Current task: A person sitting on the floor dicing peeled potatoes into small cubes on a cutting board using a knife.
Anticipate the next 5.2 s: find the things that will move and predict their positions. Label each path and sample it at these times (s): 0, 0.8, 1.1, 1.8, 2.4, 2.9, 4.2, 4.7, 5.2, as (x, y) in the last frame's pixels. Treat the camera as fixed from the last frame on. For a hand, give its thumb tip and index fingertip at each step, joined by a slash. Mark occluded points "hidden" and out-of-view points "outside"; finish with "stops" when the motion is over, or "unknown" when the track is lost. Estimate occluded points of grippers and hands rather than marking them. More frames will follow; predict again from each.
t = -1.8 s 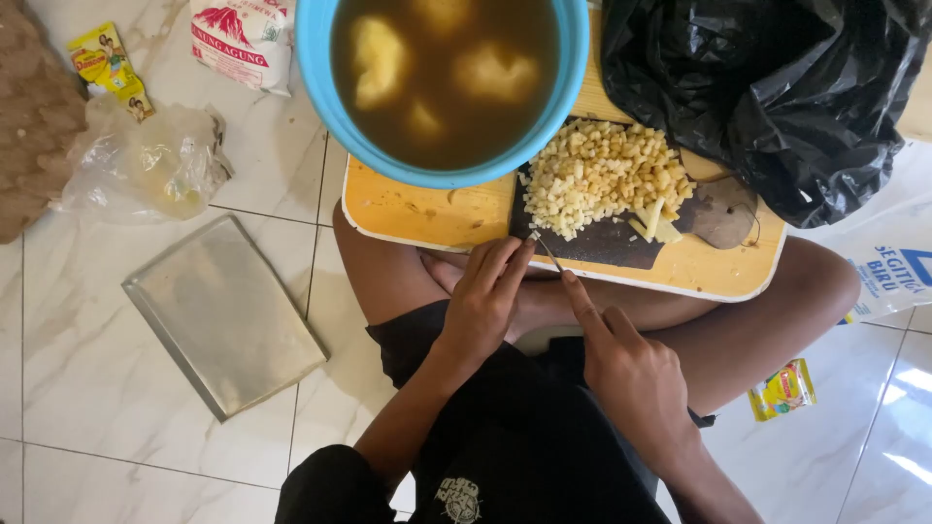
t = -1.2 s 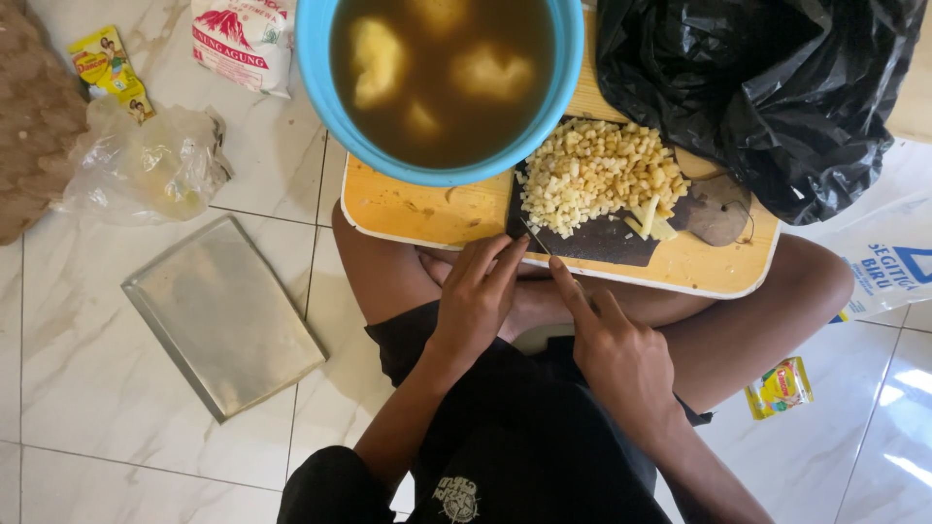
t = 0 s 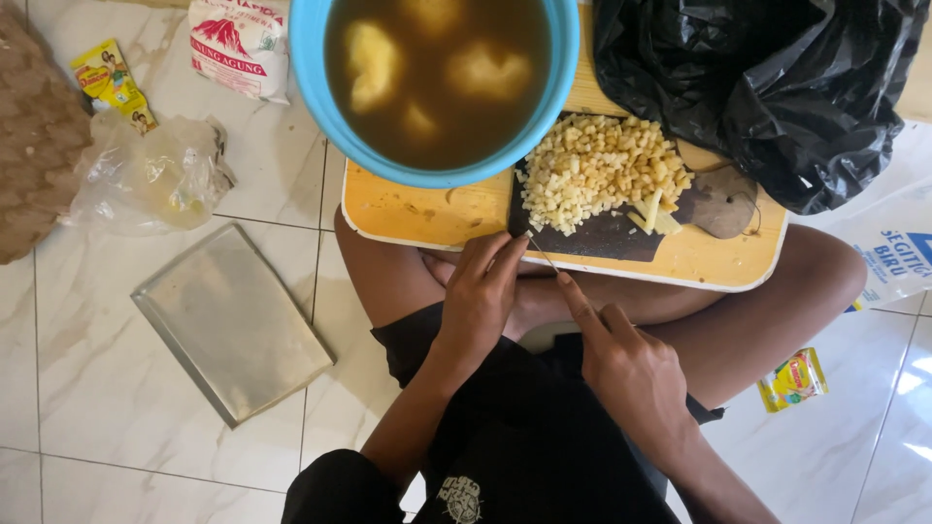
small knife with green handle: (561, 275) (565, 273) (565, 258) (559, 265) (555, 265) (557, 275) (561, 271) (578, 261) (608, 261)
left hand: (518, 264)/(523, 235) (519, 252)/(527, 232) (525, 252)/(532, 228) (522, 249)/(527, 233) (523, 248)/(524, 232) (520, 249)/(521, 231) (531, 245)/(530, 230) (537, 235)/(534, 223) (548, 236)/(600, 235)
right hand: (605, 329)/(570, 269) (602, 319)/(575, 269) (606, 306)/(572, 253) (600, 320)/(565, 258) (594, 317)/(562, 261) (593, 324)/(567, 270) (590, 325)/(571, 267) (599, 304)/(582, 256) (614, 300)/(602, 256)

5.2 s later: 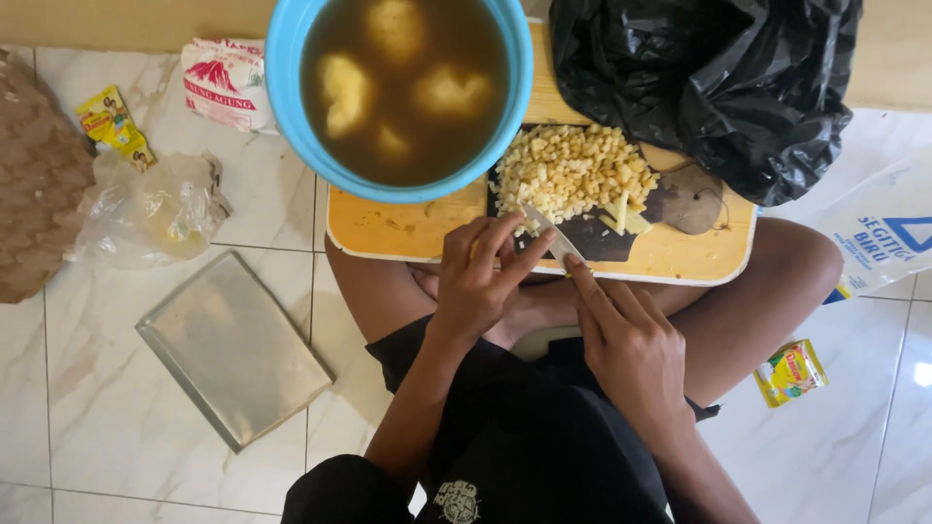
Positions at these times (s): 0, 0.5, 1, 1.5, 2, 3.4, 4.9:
small knife with green handle: (571, 259) (647, 252) (709, 275) (592, 292) (552, 279) (539, 281) (536, 273)
thin potato strip: (622, 213) (621, 214) (619, 216) (504, 237) (485, 243) stops
left hand: (513, 240)/(560, 235) (536, 219)/(553, 203) (633, 225)/(620, 225) (501, 251)/(502, 236) (479, 263)/(478, 244) (481, 274)/(487, 241) (482, 275)/(486, 244)
right hand: (581, 297)/(564, 255) (646, 290)/(653, 246) (697, 313)/(717, 268) (612, 324)/(602, 281) (579, 301)/(558, 262) (578, 323)/(544, 273) (577, 322)/(542, 267)

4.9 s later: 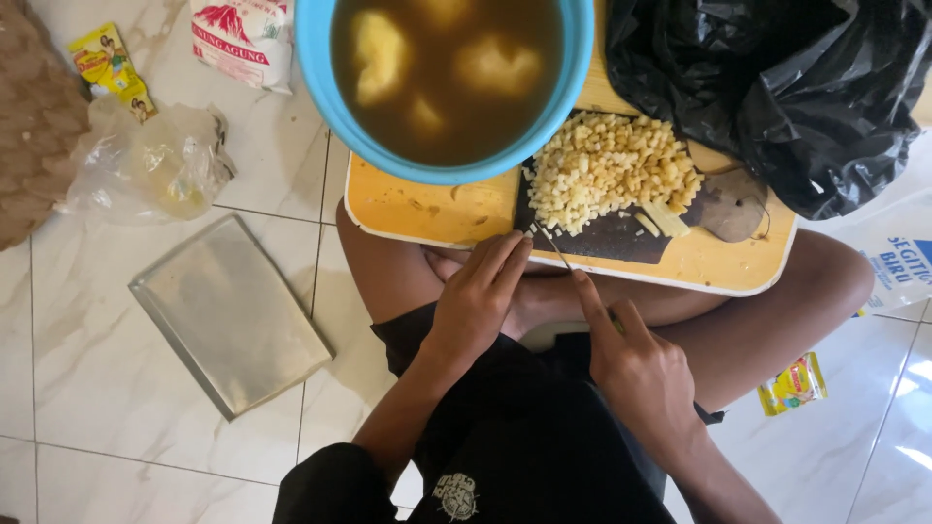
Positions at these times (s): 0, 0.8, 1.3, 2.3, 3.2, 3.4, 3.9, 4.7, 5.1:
small knife with green handle: (575, 274) (575, 273) (570, 272) (561, 261) (565, 282) (560, 277) (566, 281) (563, 279) (558, 270)
left hand: (518, 271)/(527, 239) (523, 252)/(528, 227) (522, 258)/(529, 229) (512, 261)/(526, 227) (511, 264)/(522, 237) (510, 263)/(521, 235) (518, 250)/(513, 231) stops
right hand: (613, 328)/(585, 269) (610, 326)/(586, 267) (612, 330)/(579, 268) (601, 313)/(568, 250) (599, 336)/(578, 278) (598, 333)/(572, 274) (599, 335)/(575, 277) (596, 333)/(571, 275) (589, 325)/(566, 262)

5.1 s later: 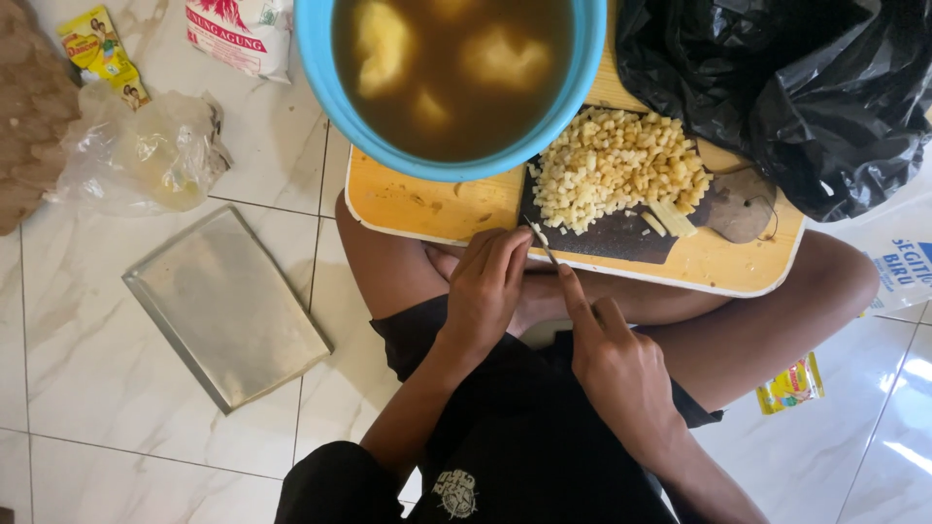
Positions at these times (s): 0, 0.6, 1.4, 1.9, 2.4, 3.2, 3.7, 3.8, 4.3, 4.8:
small knife with green handle: (562, 271) (564, 275) (554, 266) (598, 270) (647, 251) (682, 258) (674, 266) (663, 274) (717, 279) (729, 296)
left hand: (527, 248)/(525, 231) (526, 246)/(525, 227) (525, 239)/(523, 228) (549, 223)/(546, 215) (590, 244)/(614, 223) (580, 196)/(638, 174) (605, 191)/(627, 172) (610, 189)/(630, 171) (614, 216)/(629, 209) (660, 236)/(657, 242)
right hand: (593, 327)/(570, 263) (592, 329)/(573, 274) (582, 314)/(560, 262) (610, 311)/(595, 267) (642, 284)/(644, 247) (675, 295)/(684, 256) (669, 303)/(677, 267) (660, 311)/(665, 276) (705, 305)/(721, 265) (726, 318)/(742, 281)

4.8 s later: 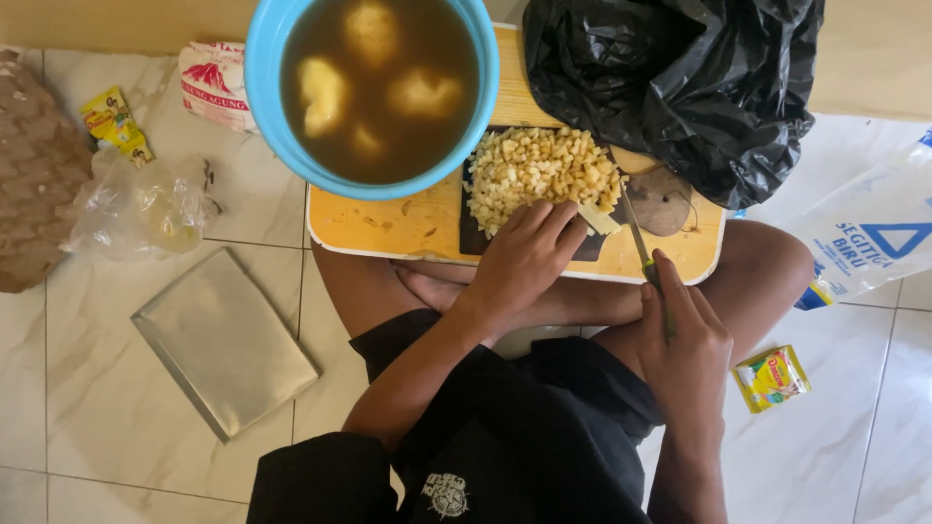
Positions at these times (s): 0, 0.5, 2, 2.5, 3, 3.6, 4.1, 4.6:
small knife with green handle: (647, 266) (645, 266) (502, 267) (498, 268) (497, 272) (492, 262) (498, 273) (492, 256)
thin potato strip: (588, 230) hidden (469, 236) stops
left hand: (576, 218)/(575, 225) (577, 225)/(574, 233) (444, 260)/(445, 230) (448, 261)/(449, 232) (450, 260)/(452, 229) stops
right hand: (647, 287)/(655, 251) (644, 288)/(654, 252) (536, 313)/(505, 261) (539, 314)/(504, 262) (536, 322)/(503, 267) (530, 315)/(496, 259) (535, 326)/(504, 267) (531, 311)/(497, 249)

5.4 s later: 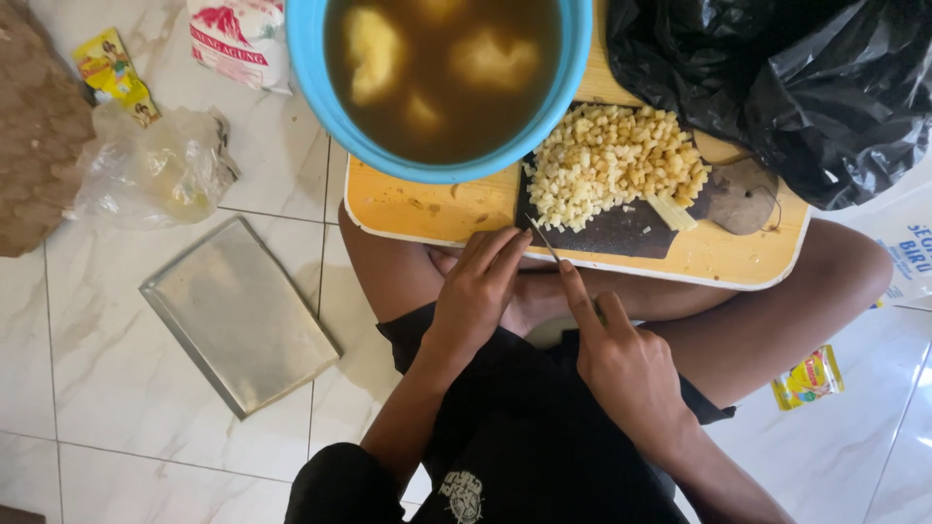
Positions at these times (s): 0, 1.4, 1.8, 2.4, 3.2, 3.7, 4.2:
left hand: (518, 264)/(528, 233) (520, 248)/(523, 229) stops
right hand: (601, 326)/(572, 259) (603, 340)/(575, 273) (597, 337)/(572, 270) (598, 333)/(575, 266) (591, 328)/(563, 265) (593, 342)/(566, 277) (592, 327)/(565, 260)

